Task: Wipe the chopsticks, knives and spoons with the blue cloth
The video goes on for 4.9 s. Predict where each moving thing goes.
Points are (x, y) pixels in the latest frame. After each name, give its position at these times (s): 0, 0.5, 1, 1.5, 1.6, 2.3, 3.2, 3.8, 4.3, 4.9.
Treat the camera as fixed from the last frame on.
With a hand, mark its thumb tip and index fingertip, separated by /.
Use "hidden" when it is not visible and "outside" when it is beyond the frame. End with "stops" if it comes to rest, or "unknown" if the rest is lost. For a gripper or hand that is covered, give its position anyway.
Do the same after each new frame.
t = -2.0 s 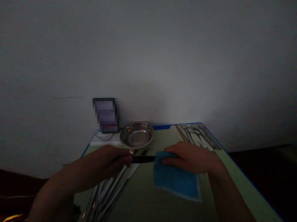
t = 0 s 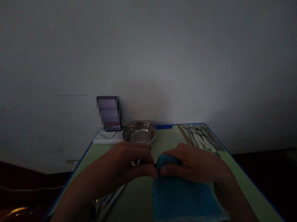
steel table knife: (155, 166) (153, 158) (151, 152) (156, 166) (154, 163) (153, 160) (157, 157) stops
blue cloth: (183, 196) (182, 197) (207, 178) (191, 188) (186, 186) (188, 185) (196, 179) stops
left hand: (159, 174)/(149, 175) (152, 162)/(148, 168) (113, 152)/(110, 158) (142, 168)/(138, 173) (146, 163)/(141, 170) (134, 159)/(132, 165) (129, 156)/(126, 164) (130, 156)/(128, 162) (133, 157)/(131, 162) (132, 156)/(131, 159)
right hand: (160, 172)/(167, 176) (158, 171)/(161, 172) (188, 154)/(186, 158) (166, 167)/(168, 171) (162, 165)/(163, 168) (164, 163)/(167, 166) (174, 158)/(178, 163) (173, 158)/(178, 163) (171, 159)/(176, 164) (171, 159)/(175, 163)

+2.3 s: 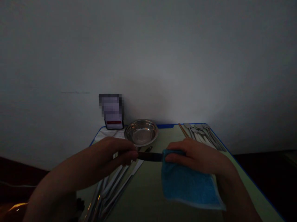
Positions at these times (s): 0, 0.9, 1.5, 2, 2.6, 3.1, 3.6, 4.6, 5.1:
blue cloth: (189, 183) (198, 178) (197, 177) (196, 178) (195, 178) (196, 179) (193, 179) stops
left hand: (136, 156)/(133, 163) (130, 153)/(127, 161) (131, 153)/(130, 159) (134, 154)/(132, 159) (134, 154)/(132, 156) (133, 154)/(131, 159) (137, 156)/(135, 162) (137, 157)/(135, 161) (137, 157)/(133, 165)
right hand: (166, 160)/(168, 164) (176, 156)/(179, 161) (175, 156)/(179, 161) (173, 157)/(177, 162) (173, 157)/(176, 162) (173, 157)/(176, 161) (170, 157)/(172, 161) stops

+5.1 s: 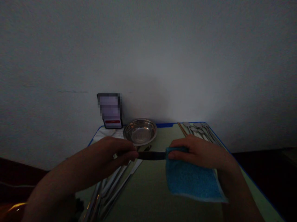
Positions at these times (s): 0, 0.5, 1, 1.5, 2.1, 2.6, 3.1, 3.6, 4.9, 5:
steel table knife: (157, 156) (158, 156) (158, 151) (158, 152) (158, 152) (158, 152) (153, 156) (156, 149) (157, 153) (157, 153)
blue cloth: (193, 177) (192, 177) (197, 174) (198, 173) (197, 174) (196, 175) (185, 179) (200, 171) (194, 174) (194, 174)
left hand: (137, 156)/(133, 163) (140, 156)/(135, 164) (131, 149)/(129, 156) (132, 151)/(130, 157) (133, 152)/(129, 158) (133, 153)/(129, 159) (139, 156)/(138, 160) (125, 150)/(124, 155) (132, 154)/(133, 154) (132, 154)/(133, 154)
right hand: (169, 157)/(171, 160) (168, 157)/(170, 160) (175, 153)/(175, 155) (176, 153)/(176, 155) (174, 153)/(176, 156) (174, 154)/(175, 157) (163, 160)/(163, 161) (179, 151)/(180, 155) (172, 155)/(175, 159) (172, 155)/(174, 158)

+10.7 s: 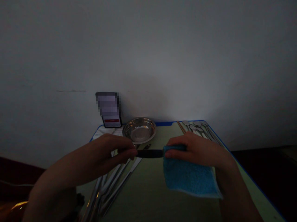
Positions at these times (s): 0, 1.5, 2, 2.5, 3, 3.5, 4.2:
steel table knife: (155, 154) (156, 152) (155, 153) (155, 153) (154, 154) (155, 144) (152, 149)
blue cloth: (189, 175) (193, 172) (189, 175) (187, 176) (187, 176) (198, 169) (188, 174)
left hand: (134, 155)/(136, 155) (132, 154)/(132, 157) (136, 154)/(135, 157) (135, 155)/(136, 156) (135, 155)/(136, 156) (123, 143)/(122, 149) (129, 148)/(130, 151)
right hand: (166, 155)/(168, 158) (171, 154)/(171, 155) (166, 157)/(167, 158) (165, 157)/(165, 159) (164, 157)/(164, 158) (177, 149)/(177, 149) (167, 155)/(165, 155)

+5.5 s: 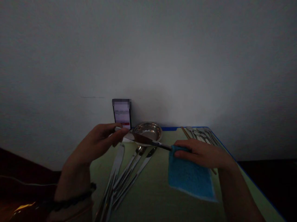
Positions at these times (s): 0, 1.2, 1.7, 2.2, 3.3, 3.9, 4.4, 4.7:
steel table knife: (152, 142) hidden (175, 158) (171, 157) (174, 160) (170, 167) (171, 157) (169, 163)
blue cloth: (190, 175) (174, 129) (174, 137) (173, 139) (176, 139) (172, 149) (173, 134) (171, 142)
right hand: (177, 155)/(174, 155) (181, 126)/(175, 126) (182, 134)/(177, 134) (180, 136)/(174, 139) (183, 136)/(178, 138) (180, 145)/(174, 146) (179, 131)/(174, 135) (177, 140)/(172, 144)

